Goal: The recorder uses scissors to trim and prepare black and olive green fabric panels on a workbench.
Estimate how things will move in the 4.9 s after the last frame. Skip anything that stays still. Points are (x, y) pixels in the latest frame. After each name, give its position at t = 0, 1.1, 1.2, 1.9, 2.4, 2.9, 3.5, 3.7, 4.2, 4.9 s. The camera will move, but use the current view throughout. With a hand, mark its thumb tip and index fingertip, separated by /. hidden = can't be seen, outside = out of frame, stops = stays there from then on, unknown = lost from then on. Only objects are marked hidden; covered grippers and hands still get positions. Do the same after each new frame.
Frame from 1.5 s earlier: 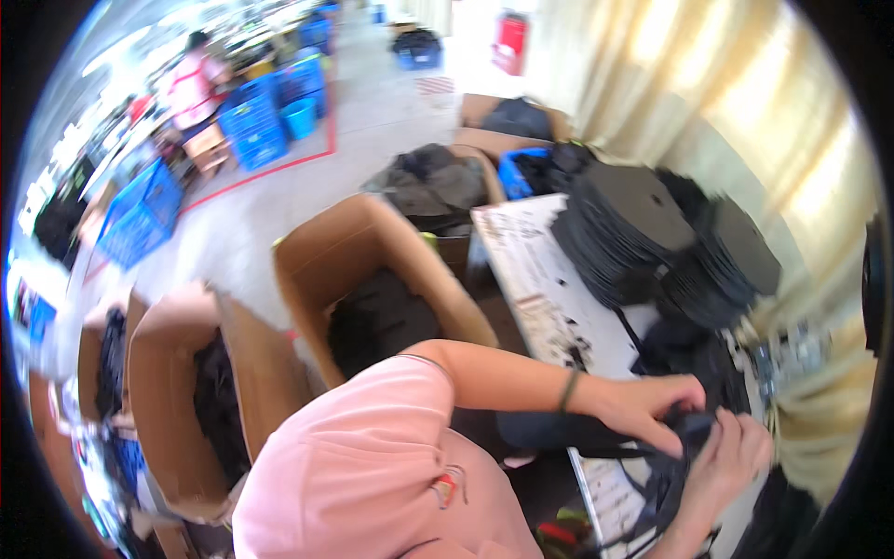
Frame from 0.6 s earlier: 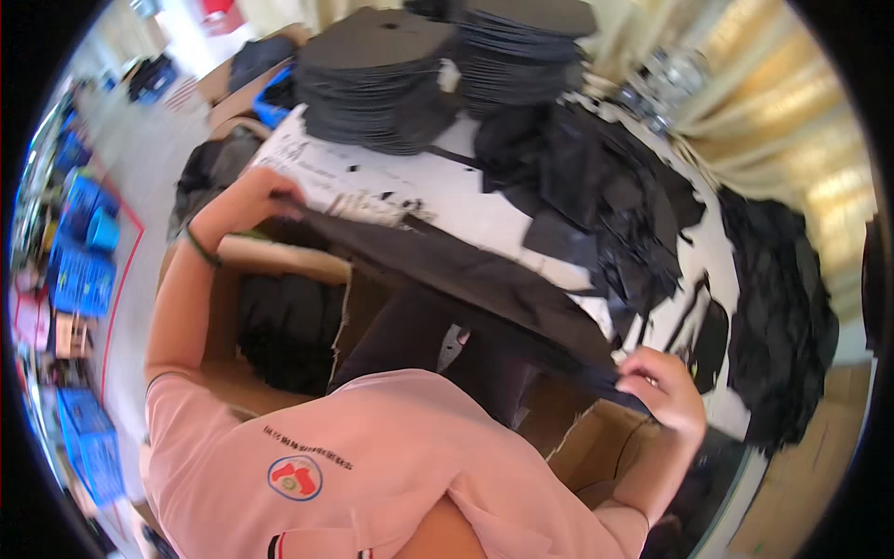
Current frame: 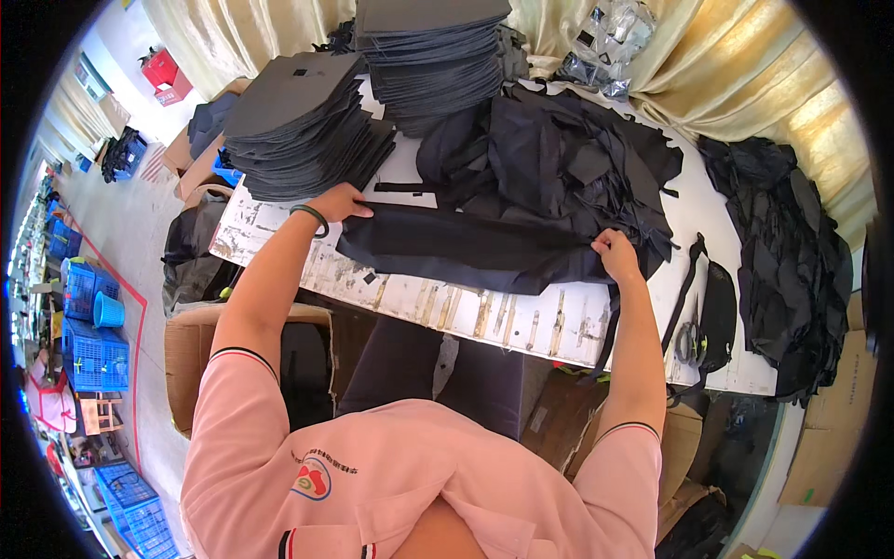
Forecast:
long black fabric panel with strap: (475, 249) (430, 285) (431, 285) (413, 278) (428, 286) (436, 291) (502, 316) (541, 324) (408, 284) (414, 297)
dark gray slotted foam panel: (291, 88) (291, 88) (291, 88) (295, 89) (310, 91) (443, 217) (448, 289) (466, 284) (516, 310) (514, 320)
left hand: (369, 218)/(361, 213) (308, 231)/(305, 228) (306, 228)/(304, 223) (282, 130)/(275, 108) (246, 153)/(253, 127) (349, 268)/(358, 255) (451, 257)/(456, 246) (432, 239)/(432, 233) (312, 210)/(308, 187) (499, 297)/(519, 282)
right hand: (595, 246)/(600, 245) (500, 341)/(504, 293) (500, 335)/(504, 287) (438, 255)/(436, 249) (465, 232)/(467, 229) (470, 237)/(474, 238) (481, 261)/(460, 255) (499, 276)/(485, 254) (547, 286)/(542, 263) (537, 303)/(543, 273)

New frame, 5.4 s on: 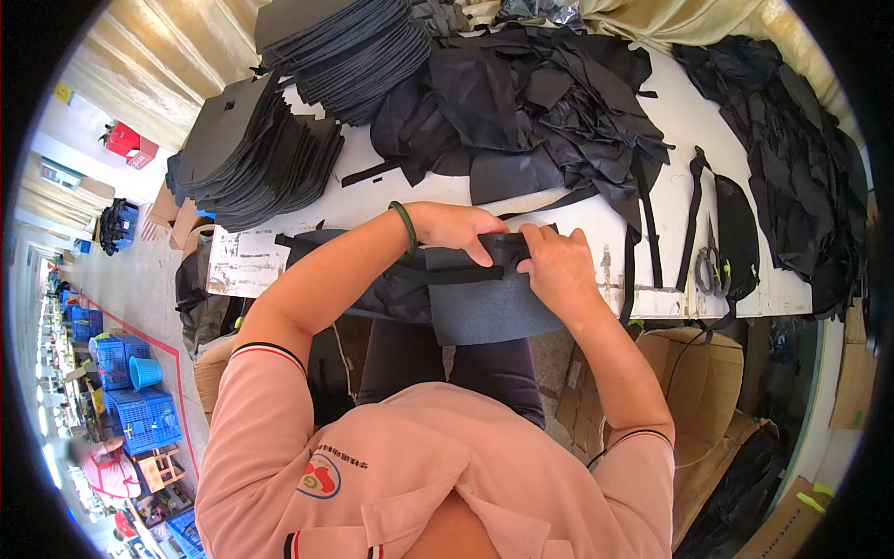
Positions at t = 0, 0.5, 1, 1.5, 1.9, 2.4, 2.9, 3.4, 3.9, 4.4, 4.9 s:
long black fabric panel with strap: (398, 291) (396, 271) (396, 271) (396, 271) (396, 271) (396, 271) (396, 271) (396, 271) hidden hidden hidden
dark gray slotted foam panel: (496, 293) (520, 297) (520, 297) (520, 297) (520, 297) (520, 297) (520, 297) (520, 297) hidden hidden hidden
long black fabric panel with strap: (514, 161) (514, 161) (515, 159) (482, 186) (450, 182) (408, 278) (401, 299) (414, 324) (431, 278) (409, 290) (392, 289)
left hand: (488, 270)/(510, 253) (489, 320)/(510, 272) (484, 313)/(499, 267) (443, 132)/(435, 116) (415, 173)/(395, 145) (297, 244)/(287, 226) (280, 298)/(281, 266) (292, 313)/(298, 296) (307, 267)/(304, 252) (280, 240)/(278, 229) (251, 167)/(226, 123)
right hand: (526, 265)/(533, 243) (528, 284)/(533, 241) (526, 129)/(533, 121) (506, 154)/(502, 125) (566, 148)/(563, 134) (564, 256)/(571, 244) (561, 283)/(549, 274) (581, 313)/(568, 305) (501, 305)/(494, 259) (480, 277)/(475, 232) (389, 220)/(380, 210)

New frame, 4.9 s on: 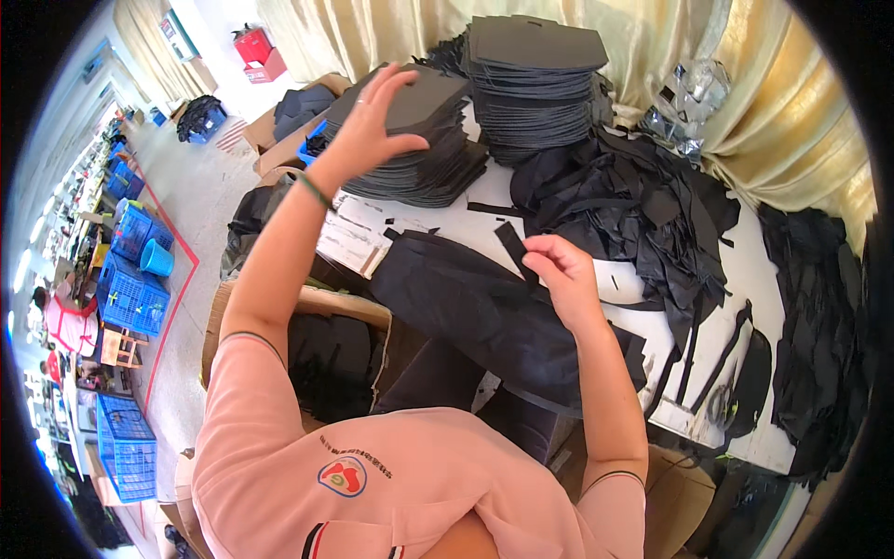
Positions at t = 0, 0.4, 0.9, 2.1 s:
long black fabric panel with strap: (496, 314) (491, 309) (505, 316) (600, 366)
dark gray slotted foam panel: (416, 95) (396, 95) (476, 161) (527, 312)
left hand: (421, 149)/(421, 98) (381, 131)/(384, 113) (378, 191)/(384, 167) (493, 247)/(495, 240)
right hand: (523, 258)/(518, 246) (525, 259)/(520, 249) (552, 232)/(558, 230) (564, 292)/(554, 264)

